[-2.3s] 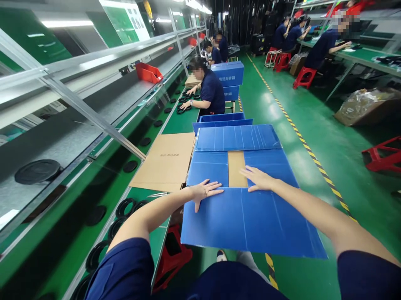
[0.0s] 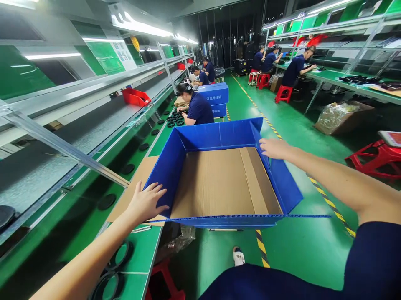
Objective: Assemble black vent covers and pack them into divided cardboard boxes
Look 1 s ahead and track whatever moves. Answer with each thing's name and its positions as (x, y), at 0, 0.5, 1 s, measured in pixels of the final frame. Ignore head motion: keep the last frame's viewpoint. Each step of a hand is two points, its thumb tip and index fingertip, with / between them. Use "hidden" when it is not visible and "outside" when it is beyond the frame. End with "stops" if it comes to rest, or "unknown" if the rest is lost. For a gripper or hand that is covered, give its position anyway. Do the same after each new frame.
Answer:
blue corrugated plastic box: (222, 178) (226, 184) (230, 187)
left hand: (167, 206)/(169, 193) (168, 203)/(169, 189) (179, 201)/(180, 194)
right hand: (263, 155)/(263, 154) (287, 145)/(280, 147) (263, 151)/(265, 146)

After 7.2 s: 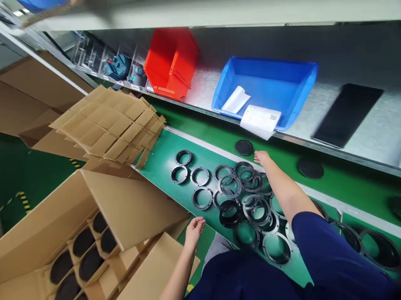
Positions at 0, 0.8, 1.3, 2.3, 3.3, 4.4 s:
round black vent cover: (244, 148) (248, 189) (276, 214) (287, 227) (295, 220) (318, 202)
round black vent cover: (310, 168) (310, 168) (310, 168) (310, 168) (310, 168) (291, 160)
left hand: (206, 220)/(203, 219) (231, 177)/(245, 174) (264, 203)/(280, 204) (278, 211)/(296, 220) (288, 208)/(297, 216) (288, 210)/(287, 210)
right hand: (254, 150)/(254, 153) (262, 199)/(264, 204) (291, 225)/(278, 213) (301, 244)/(290, 223) (290, 229)/(300, 202) (293, 155)/(299, 163)

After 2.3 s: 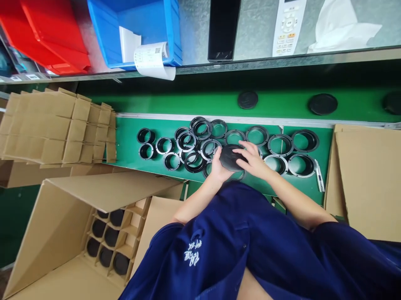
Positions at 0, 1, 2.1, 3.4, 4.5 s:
round black vent cover: (232, 157) (242, 150) (260, 129) stops
round black vent cover: (247, 99) (247, 99) (233, 101) (227, 164) (235, 157)
left hand: (220, 148)/(233, 149) (230, 143)/(240, 146) (230, 144)/(232, 145) (213, 154)/(222, 146) (212, 147)/(237, 145)
right hand: (236, 163)/(232, 153) (237, 158)/(243, 135) (233, 97)/(241, 103) (234, 161)/(240, 157) (261, 143)/(241, 146)

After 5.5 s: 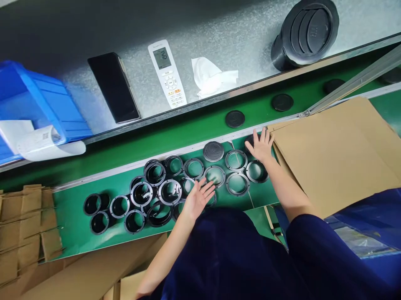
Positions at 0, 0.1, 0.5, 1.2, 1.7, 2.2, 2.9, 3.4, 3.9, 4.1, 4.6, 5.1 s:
round black vent cover: (235, 118) (235, 118) (233, 119) (194, 185) (195, 208) (192, 210) (235, 157) stops
round black vent cover: (282, 103) (282, 103) (282, 103) (282, 103) (282, 103) (282, 103) (282, 103) (282, 103) (225, 146) (200, 165) (202, 195) (201, 206)
left hand: (197, 180)/(206, 178) (198, 181)/(207, 180) (207, 186)/(211, 185) (176, 179)/(191, 167) (171, 196)/(193, 185) (169, 202)/(190, 191) (193, 188)/(204, 184) (199, 182)/(207, 181) (206, 172)/(209, 170) (187, 167)/(198, 160) (180, 188)/(199, 183) (176, 199)/(201, 191)
right hand: (245, 142)/(255, 129) (249, 139)/(256, 126) (238, 116)/(243, 117) (203, 176)/(205, 171) (199, 195)/(195, 194) (195, 218)/(188, 201) (228, 162)/(237, 144) (252, 119)/(254, 118) unknown

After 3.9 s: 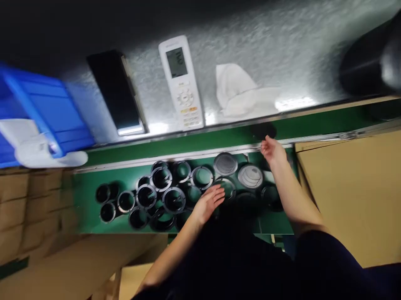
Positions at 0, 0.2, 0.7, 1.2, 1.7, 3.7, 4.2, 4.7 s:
round black vent cover: (226, 163) (226, 163) (226, 163) (226, 163) (226, 163) hidden outside outside
round black vent cover: (241, 161) (210, 179) (208, 215) (204, 229) (207, 225) (161, 254) outside outside
left hand: (215, 188)/(219, 184) (195, 179)/(208, 173) (185, 205)/(206, 204) (180, 216)/(207, 212) (193, 213)/(211, 209) (189, 241)/(170, 221) outside outside

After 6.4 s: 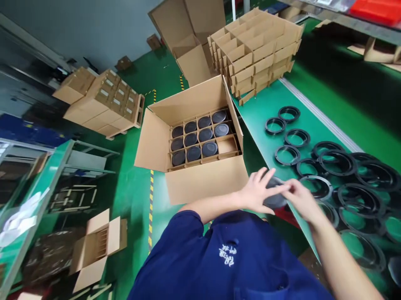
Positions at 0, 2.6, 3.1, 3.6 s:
round black vent cover: (274, 193) hidden (207, 151) (207, 151)
flat cardboard sheet: hidden (224, 169) (140, 131) (149, 125)
left hand: (274, 213)/(284, 186) (193, 149)/(202, 148) (94, 139)/(103, 138) (111, 143)/(119, 138)
right hand: (271, 183)/(276, 186) (212, 239)/(212, 197) (188, 138)/(177, 125) (191, 136)/(182, 126)

